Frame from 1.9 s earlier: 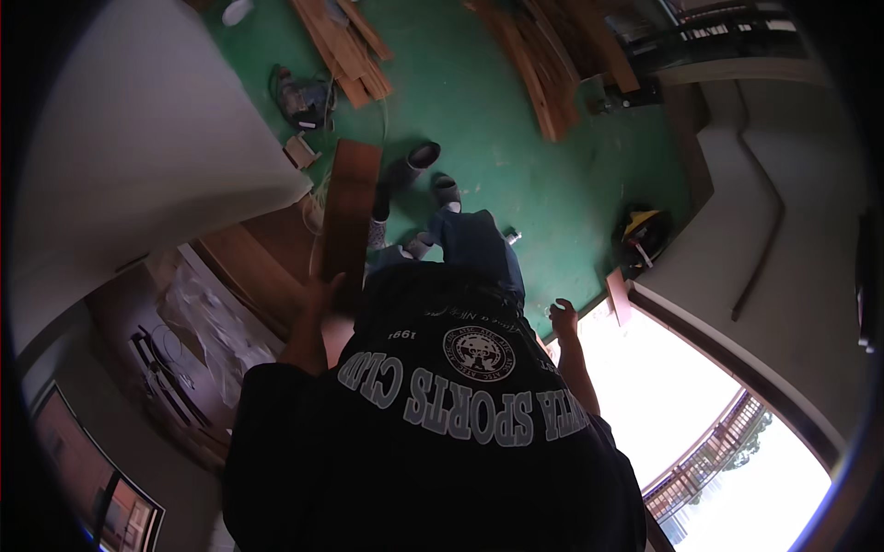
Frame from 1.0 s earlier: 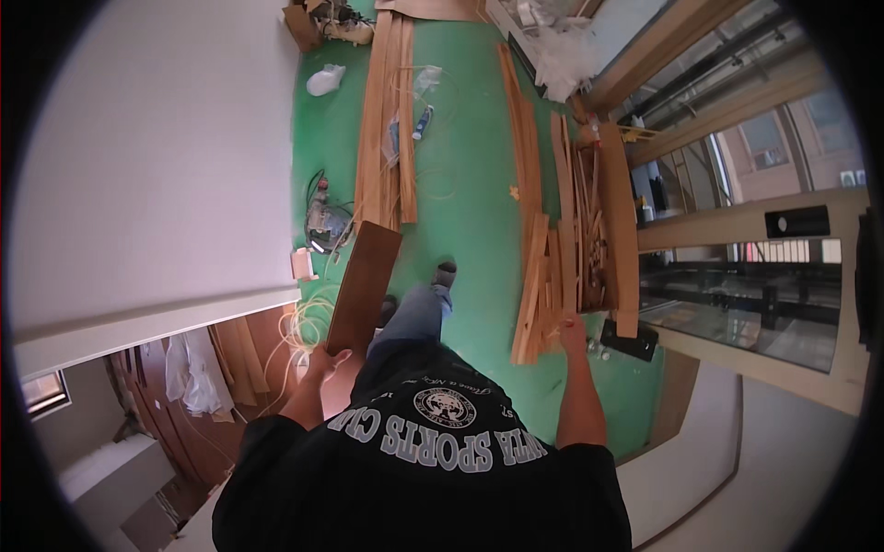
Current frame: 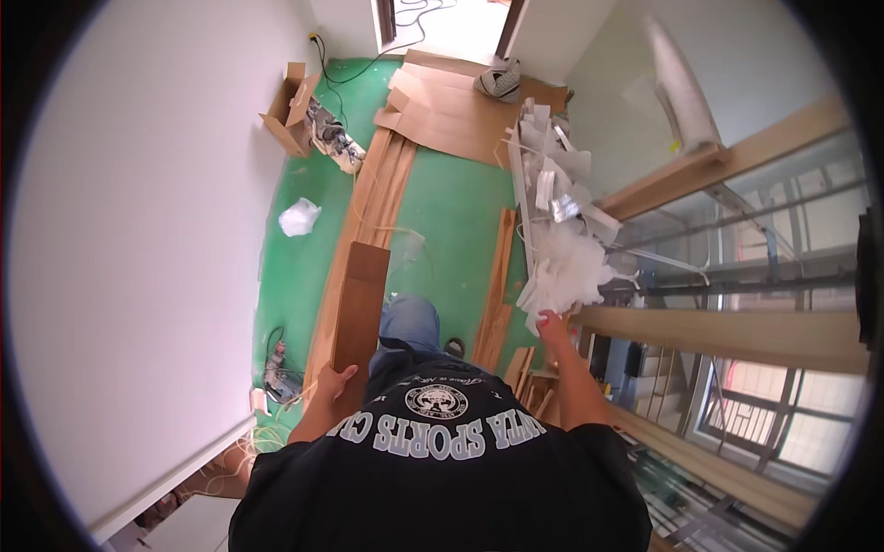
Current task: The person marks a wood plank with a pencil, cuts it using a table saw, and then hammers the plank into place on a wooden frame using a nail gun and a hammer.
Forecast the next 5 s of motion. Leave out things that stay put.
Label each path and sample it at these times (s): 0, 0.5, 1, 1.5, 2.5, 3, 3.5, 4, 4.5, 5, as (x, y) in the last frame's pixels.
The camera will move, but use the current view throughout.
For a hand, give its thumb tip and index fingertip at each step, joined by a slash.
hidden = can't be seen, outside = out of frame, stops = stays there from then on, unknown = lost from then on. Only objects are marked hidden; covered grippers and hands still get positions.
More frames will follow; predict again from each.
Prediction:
short brown wood plank: (356, 331) (371, 173) (389, 58) (406, 7) outside outside outside outside outside outside
red pencil: (543, 317) (489, 169) (476, 51) (480, 0) hidden hidden hidden hidden outside outside
left hand: (356, 368)/(341, 364) (371, 190)/(353, 192) (393, 60)/(374, 67) (407, 7)/(391, 15) outside outside outside outside outside outside
right hand: (540, 322)/(543, 313) (484, 176)/(482, 173) (474, 49)/(474, 54) outside/(478, 4) outside outside outside outside outside outside

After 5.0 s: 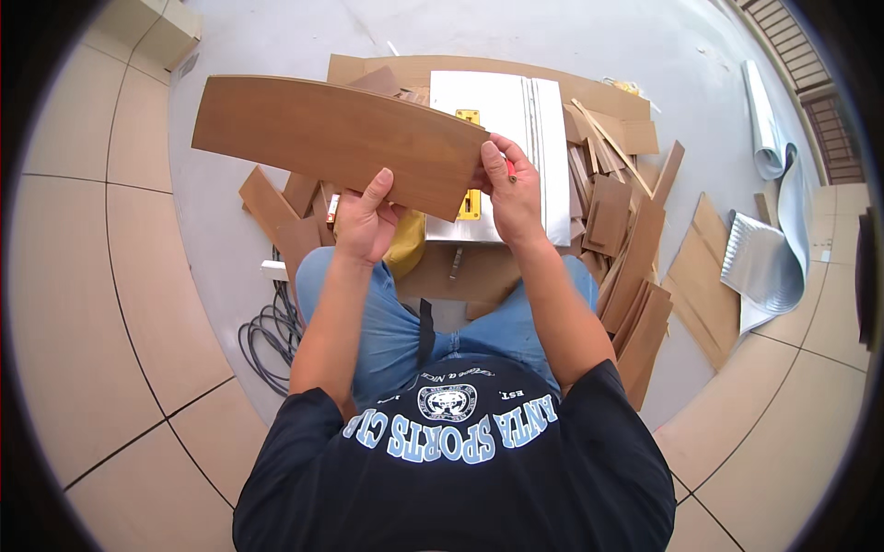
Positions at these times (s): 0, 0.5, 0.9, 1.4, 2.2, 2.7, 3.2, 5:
short brown wood plank: (343, 139) (360, 116) (376, 116) (375, 117) (376, 117) (377, 117) (377, 119) (377, 128)
red pencil: (510, 168) (577, 108) (537, 73) (548, 92) (567, 132) stops
left hand: (385, 173)/(385, 152) (415, 131)/(414, 125) (432, 127)/(429, 125) (436, 127)/(432, 123) (426, 126)/(422, 126) (426, 125)/(423, 126) (428, 128)/(423, 126) (427, 137)/(421, 136)
right hand: (490, 144)/(478, 141) (553, 97)/(560, 97) (523, 71)/(533, 70) (524, 88)/(533, 100) (548, 130)/(560, 121) stops

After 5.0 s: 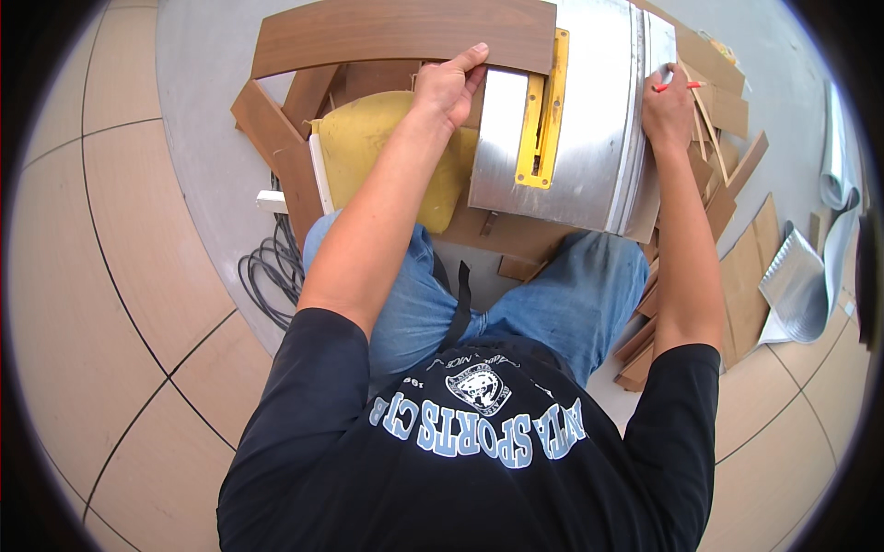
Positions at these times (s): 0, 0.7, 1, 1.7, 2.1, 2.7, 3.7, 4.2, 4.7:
short brown wood plank: (406, 29) (406, 38) (407, 42) (405, 56) (405, 64) (405, 71) (407, 84) stops
left hand: (483, 48)/(474, 45) (482, 61)/(476, 57) (482, 67)/(474, 62) (479, 84)/(468, 74) (479, 93)/(468, 83) (476, 105)/(467, 95) (469, 120)/(460, 108) stops

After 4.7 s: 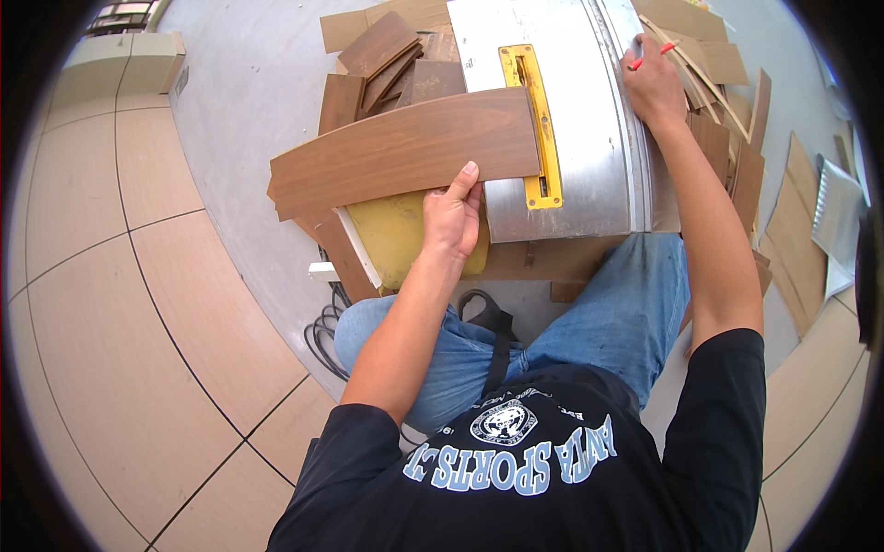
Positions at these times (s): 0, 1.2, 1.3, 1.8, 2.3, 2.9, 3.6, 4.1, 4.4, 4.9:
short brown wood plank: (406, 149) (305, 246) (272, 279) (336, 334) (331, 323) (336, 349) stops
long brown wood plank: (356, 283) (356, 283) (356, 283) (356, 283) (356, 283) (354, 337) (401, 179) (299, 152) (303, 151) (337, 102)
red pencil: (651, 55) (669, 51) (664, 50) (700, 109) (716, 155) (676, 225) (500, 296) (370, 329) (419, 109) (462, 52)
left hand: (470, 166)/(460, 157) (305, 277)/(319, 250) (285, 308)/(295, 284) (348, 360)/(348, 350) (366, 340)/(358, 335) (346, 338)/(356, 341) (379, 378)/(371, 331) (232, 229)/(233, 216) (245, 198)/(249, 187) (277, 147)/(280, 140)
right hand: (630, 53)/(640, 43) (635, 50)/(647, 37) (638, 46)/(650, 33) (698, 111)/(695, 111) (690, 140)/(697, 126) (648, 197)/(648, 170) (438, 252)/(410, 222) (354, 339)/(325, 322) (417, 149)/(399, 113) (451, 81)/(442, 51)

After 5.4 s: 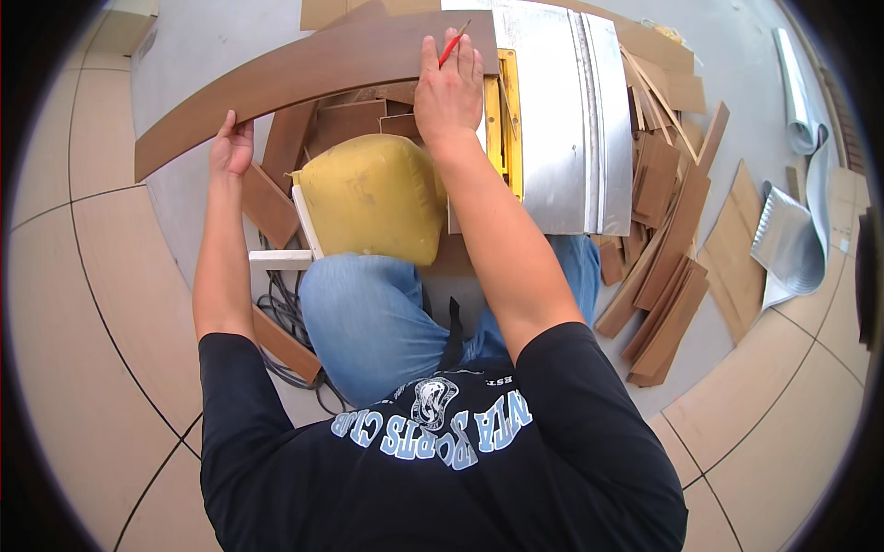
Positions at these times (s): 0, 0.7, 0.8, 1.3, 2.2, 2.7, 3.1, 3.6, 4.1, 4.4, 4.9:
long brown wood plank: (312, 69) (313, 69) (317, 69) (315, 68) (317, 70) (317, 73) (318, 80) (322, 88) (320, 97) (321, 103) (321, 108)
red pencil: (453, 44) (457, 46) (457, 46) (455, 49) (457, 55) (458, 60) (458, 68) (459, 79) (455, 89) (456, 94) (456, 104)
left hand: (230, 113)/(231, 106) (230, 113)/(230, 106) (231, 112)/(231, 105) (231, 112)/(232, 104) (231, 113)/(232, 105) (230, 116)/(232, 109) (231, 123)/(231, 114) (231, 132)/(232, 122) (229, 140)/(231, 130) (230, 146)/(232, 135) (229, 153)/(233, 143)

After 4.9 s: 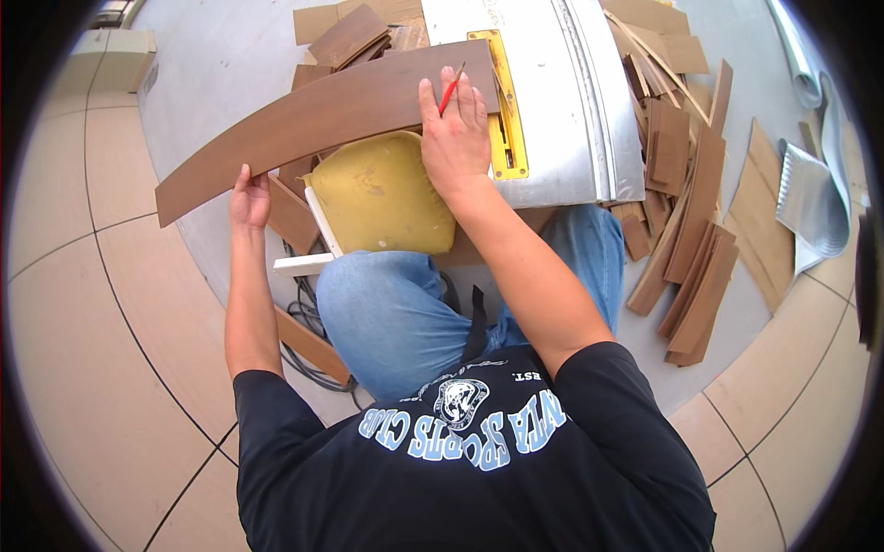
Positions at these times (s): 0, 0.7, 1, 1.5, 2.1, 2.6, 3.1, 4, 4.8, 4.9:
long brown wood plank: (327, 115) (329, 124) (329, 127) (333, 131) (334, 137) (335, 140) (334, 141) stops
red pencil: (450, 90) (451, 103) (452, 108) (454, 114) (455, 120) (454, 125) (454, 131) (454, 142) (455, 142) hidden
left hand: (244, 168)/(247, 158) (244, 178)/(248, 167) (245, 182)/(248, 171) (246, 187)/(250, 174) (248, 192)/(250, 180) unknown

